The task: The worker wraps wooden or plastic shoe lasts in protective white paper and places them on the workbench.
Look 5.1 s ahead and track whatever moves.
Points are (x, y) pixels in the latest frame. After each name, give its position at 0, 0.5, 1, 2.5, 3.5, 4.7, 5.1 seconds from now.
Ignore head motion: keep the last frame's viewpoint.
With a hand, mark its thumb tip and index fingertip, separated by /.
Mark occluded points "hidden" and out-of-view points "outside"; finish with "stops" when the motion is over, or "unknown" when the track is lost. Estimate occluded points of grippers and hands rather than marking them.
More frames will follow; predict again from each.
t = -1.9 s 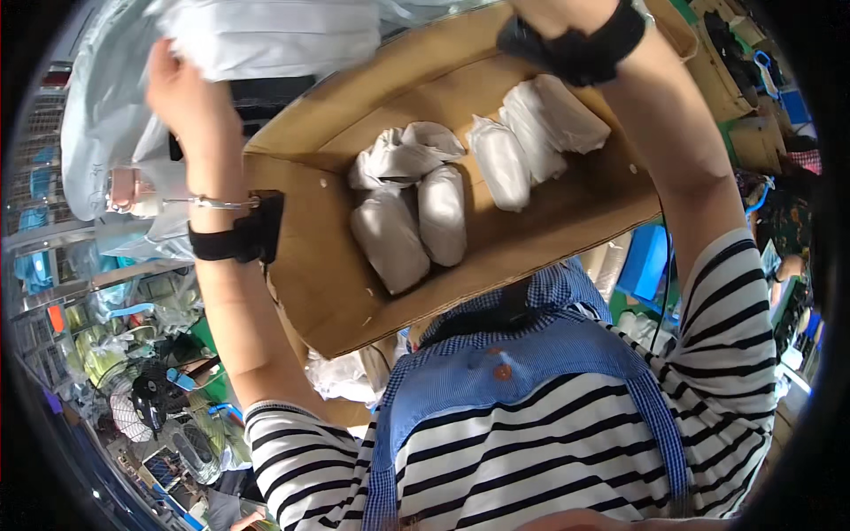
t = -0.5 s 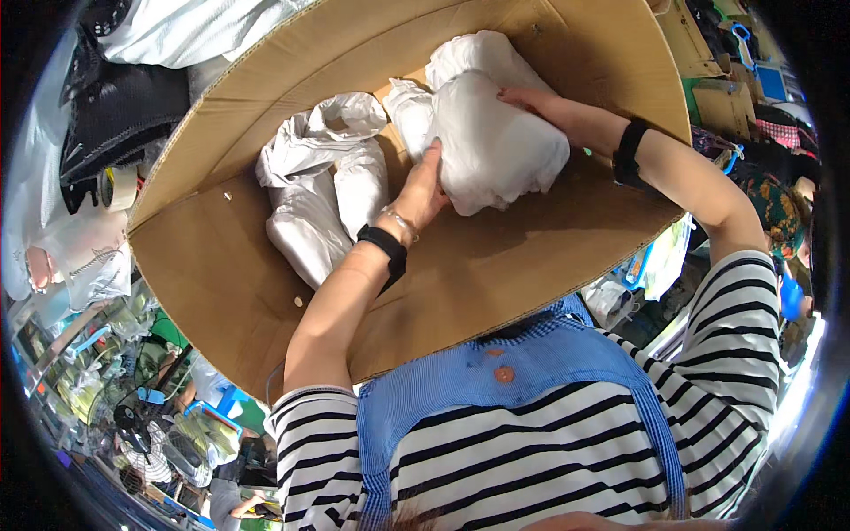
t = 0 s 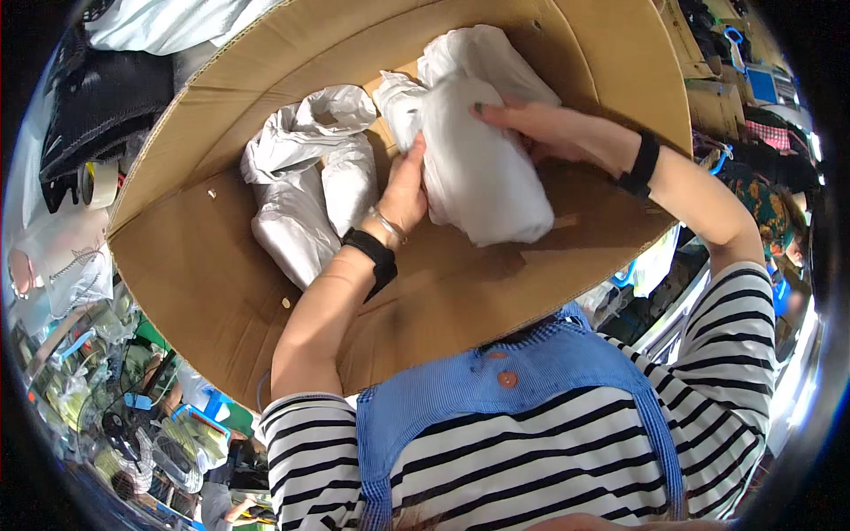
bundle of white paper-wrapped shoe inserts: (481, 162) (490, 161) (518, 179) (542, 166) hidden hidden hidden
large open cardboard box: (405, 196) (405, 196) (405, 196) (441, 139) (434, 116) hidden hidden
left hand: (421, 133)/(441, 136) (439, 130)/(450, 138) (466, 179)/(483, 159) (288, 160)/(270, 117) (230, 90)/(225, 6) (625, 513)/(622, 513) outside
right hand: (476, 111)/(475, 114) (543, 234)/(506, 161) (559, 165)/(547, 142) (647, 125)/(638, 103) (569, 278)/(576, 268) (466, 409)/(466, 405) (475, 449)/(478, 447)

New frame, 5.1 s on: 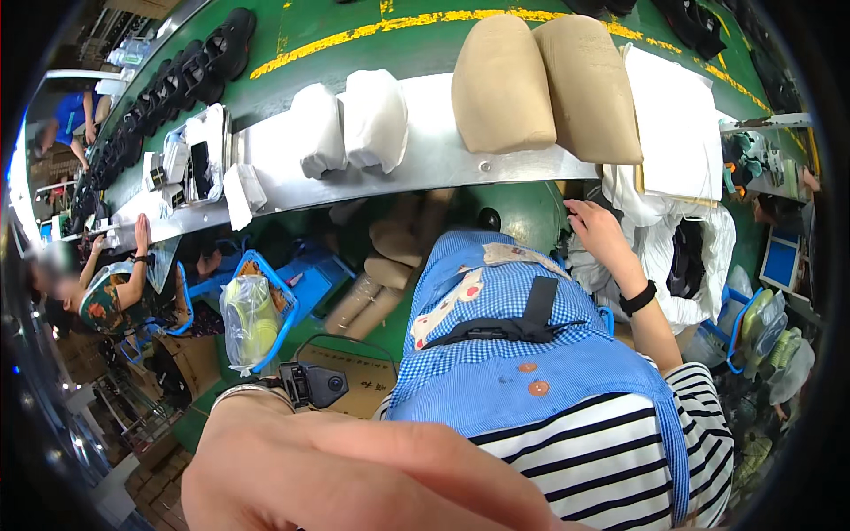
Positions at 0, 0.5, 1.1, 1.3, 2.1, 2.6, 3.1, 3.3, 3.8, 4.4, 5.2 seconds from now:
white wrapping paper sheet: (675, 122) (675, 122) (675, 122) (675, 122) (675, 122) (668, 89) (677, 50) (666, 47) (646, 35) (657, 32) hidden
tan shoe-shaped insert: (502, 86) (502, 86) (502, 86) (502, 86) (502, 86) (502, 86) (526, 116) (529, 114) (540, 126) (552, 107) (541, 119)
right hand: (574, 223)/(568, 208) (563, 211)/(555, 196) (603, 95)/(585, 71) (657, 114)/(648, 101) (649, 134)/(654, 138) (698, 77)/(692, 81) (535, 40)/(537, 29) (535, 37)/(541, 25) (548, 38)/(559, 37) (569, 40)/(560, 15) (654, 114)/(656, 115)

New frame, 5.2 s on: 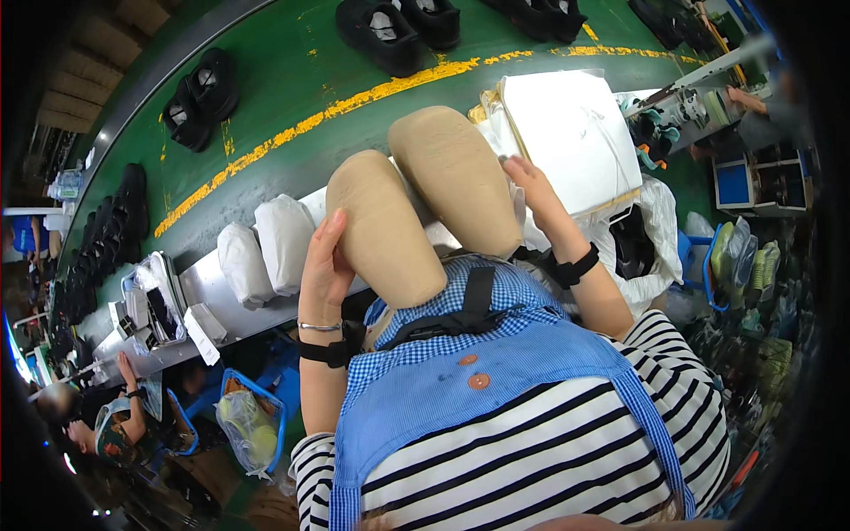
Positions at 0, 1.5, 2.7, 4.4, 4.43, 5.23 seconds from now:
white wrapping paper sheet: hidden (380, 57) (361, 42) (496, 4) (415, 341) (255, 46)
tan shoe-shaped insert: (385, 228) hidden hidden outside outside hidden
left hand: (338, 213)/(355, 201) (359, 90)/(392, 77) (319, 86)/(346, 65) outside outside (276, 93)/(322, 53)
right hand: (505, 165)/(516, 155) (463, 218)/(437, 164) (422, 82)/outside (624, 38)/outside (582, 140)/(214, 135) unknown

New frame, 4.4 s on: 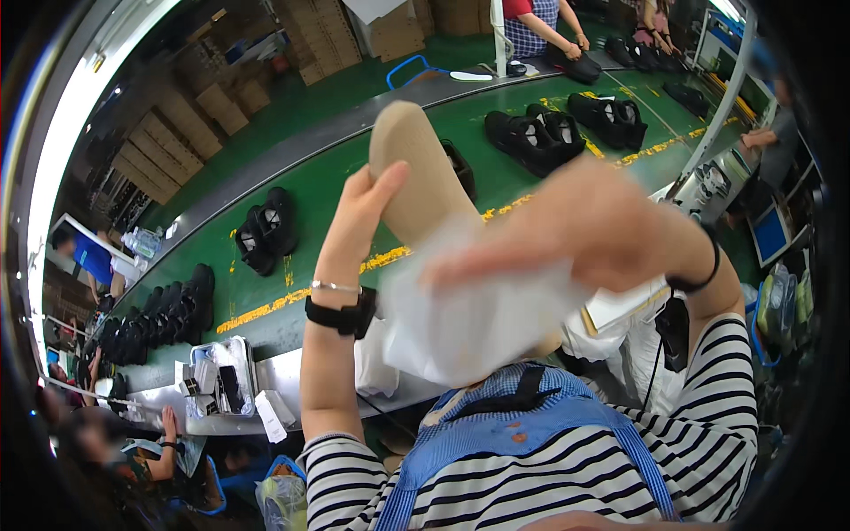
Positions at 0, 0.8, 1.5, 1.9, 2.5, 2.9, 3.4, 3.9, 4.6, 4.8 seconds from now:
white wrapping paper sheet: (471, 305) (444, 251) (415, 250) (381, 248) (434, 247) (381, 237) (401, 228) (403, 176) (459, 336) (472, 334)
left hand: (404, 167)/(414, 166) (409, 246)/(430, 228) (384, 241)/(390, 212) (383, 240)/(388, 213) (381, 258)/(383, 228) (368, 246)/(368, 209) (317, 206)/(316, 179) (413, 167)/(374, 146) (416, 333)/(459, 283) (446, 332)/(470, 279)
right hand: (525, 267)/(428, 268) (420, 112)/(370, 103) (440, 118)/(385, 113) (416, 184)/(394, 118) (428, 121)/(421, 115) (419, 241)/(424, 144) (434, 233)/(443, 117) (428, 230)/(448, 110) (528, 321)/(515, 318) (507, 260)/(492, 241)

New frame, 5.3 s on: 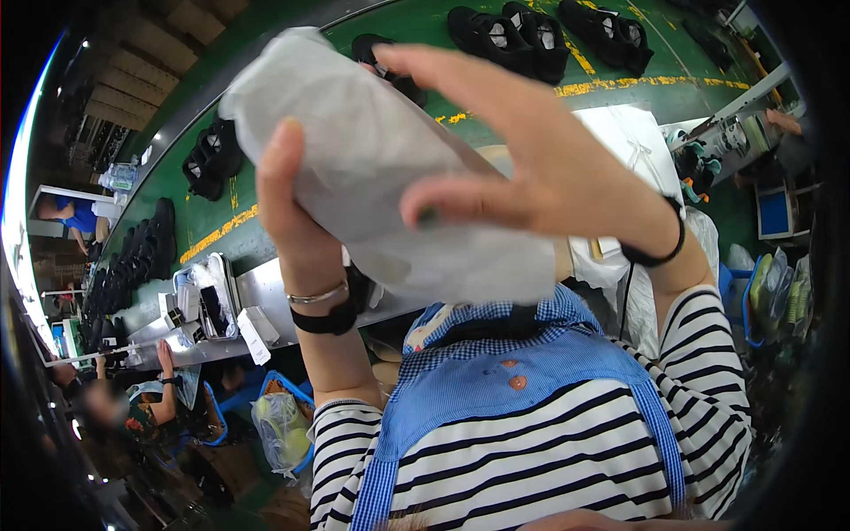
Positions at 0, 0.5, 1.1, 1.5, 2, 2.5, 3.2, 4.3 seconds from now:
white wrapping paper sheet: (379, 173) (373, 126) (380, 120) (361, 106) (369, 130) (387, 151) (379, 126) (397, 144)
left hand: (278, 124)/(325, 70) (245, 99)/(275, 60) (251, 131)/(284, 89) (254, 118)/(289, 84) (235, 168)/(268, 119) (265, 160)/(300, 119) (261, 149)/(294, 77) (324, 171)/(346, 136)
right hand: (420, 199)/(399, 57) (451, 183)/(502, 57) (476, 191)/(506, 62) (444, 184)/(420, 170) (510, 220)/(528, 125) (483, 199)/(488, 162) (500, 142)/(451, 138) (492, 184)/(457, 167)

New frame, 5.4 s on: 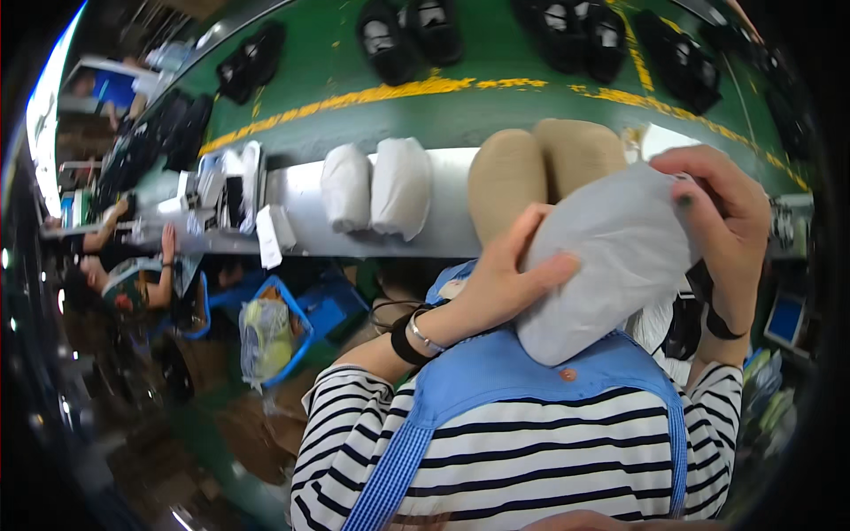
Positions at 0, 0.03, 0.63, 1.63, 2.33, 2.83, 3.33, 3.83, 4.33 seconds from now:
white wrapping paper sheet: (608, 263) (603, 260) (442, 174) (328, 184) (345, 185) stops
tan shoe-shaped insert: (582, 153) (582, 153) (582, 153) (582, 153) (643, 204) (677, 230) (687, 201) (722, 274) (702, 261)
white wrapping paper sheet: (671, 143) (671, 143) (671, 143) (671, 143) (671, 143) (671, 143) (671, 143) (671, 143) (761, 234)
left hand: (564, 253)/(562, 229) (565, 256)/(565, 232) (451, 253)/(399, 169) (356, 198)/(317, 193) (583, 130)/(591, 132) (591, 140)/(588, 126) (612, 202)/(614, 208) (645, 210)/(645, 202) (622, 183)/(626, 175)
right hand: (657, 179)/(649, 161) (659, 178)/(651, 161) (459, 83)/(463, 80) (578, 136)/(564, 111) (598, 138)/(605, 135) (619, 144)/(625, 154) (680, 176)/(675, 164) (670, 211)/(671, 207) (676, 197)/(679, 203)

